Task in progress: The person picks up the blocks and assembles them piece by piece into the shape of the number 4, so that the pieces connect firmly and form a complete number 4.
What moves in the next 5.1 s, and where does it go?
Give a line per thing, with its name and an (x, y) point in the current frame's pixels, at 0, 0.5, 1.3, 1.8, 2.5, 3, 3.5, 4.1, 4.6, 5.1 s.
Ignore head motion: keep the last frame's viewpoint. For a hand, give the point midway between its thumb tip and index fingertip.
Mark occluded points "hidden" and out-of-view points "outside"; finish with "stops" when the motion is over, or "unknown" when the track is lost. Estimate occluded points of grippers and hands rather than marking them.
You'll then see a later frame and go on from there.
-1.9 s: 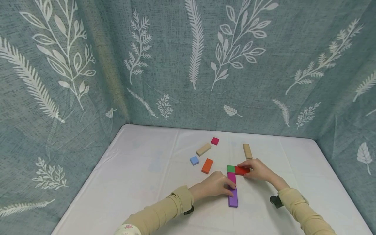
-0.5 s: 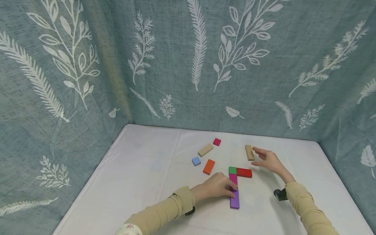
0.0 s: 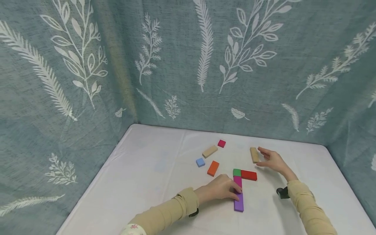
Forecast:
natural wood rectangular block: (254, 155) (254, 155) (254, 156) (254, 157) (255, 154) (254, 150) (251, 145) (246, 141) (243, 144) (239, 149)
right hand: (247, 154) (247, 155) (246, 156) (246, 156) (247, 152) (246, 148) (244, 144) (239, 141) (236, 143) (232, 148)

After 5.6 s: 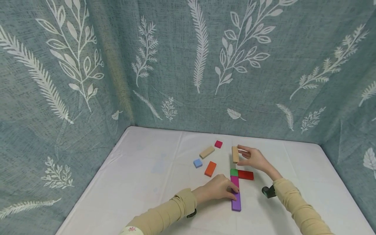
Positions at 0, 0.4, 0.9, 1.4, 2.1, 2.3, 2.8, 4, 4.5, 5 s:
natural wood rectangular block: (235, 154) (234, 157) (233, 159) stops

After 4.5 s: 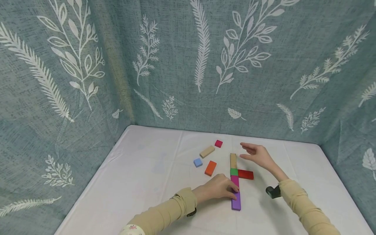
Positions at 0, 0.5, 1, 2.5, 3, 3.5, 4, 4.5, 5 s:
left hand: (229, 193) (229, 193) (229, 193) (229, 193) (229, 194) (226, 180) (211, 164) (207, 163) (204, 167)
right hand: (231, 149) (234, 150) (230, 164) (227, 176) stops

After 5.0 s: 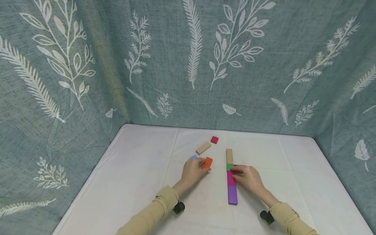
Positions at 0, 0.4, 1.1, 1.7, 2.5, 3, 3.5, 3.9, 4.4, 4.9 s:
orange rectangular block: (207, 164) (207, 164) (207, 164) (207, 161) (203, 147) (208, 146) (213, 149) (215, 155) (218, 162) (218, 164)
left hand: (200, 163) (201, 164) (199, 164) (200, 160) (195, 147) (199, 147) (204, 149) (206, 155) (209, 160) (209, 163)

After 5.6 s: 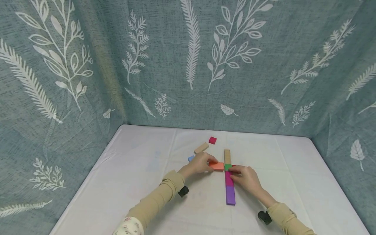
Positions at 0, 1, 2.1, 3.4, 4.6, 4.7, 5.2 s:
left hand: (208, 165) (209, 165) (210, 165) (201, 146) (185, 156) stops

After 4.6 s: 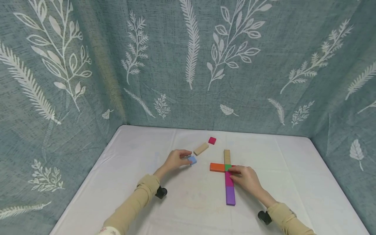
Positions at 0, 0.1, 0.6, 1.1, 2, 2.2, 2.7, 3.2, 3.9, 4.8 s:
light blue square block: (192, 160) (192, 160) (192, 160) (192, 161) (193, 161) (194, 160) (196, 156) (200, 148) (205, 155) (206, 162)
left hand: (185, 156) (185, 157) (186, 158) (186, 159) (187, 159) (187, 158) (189, 154) (194, 147) (198, 154) (200, 161)

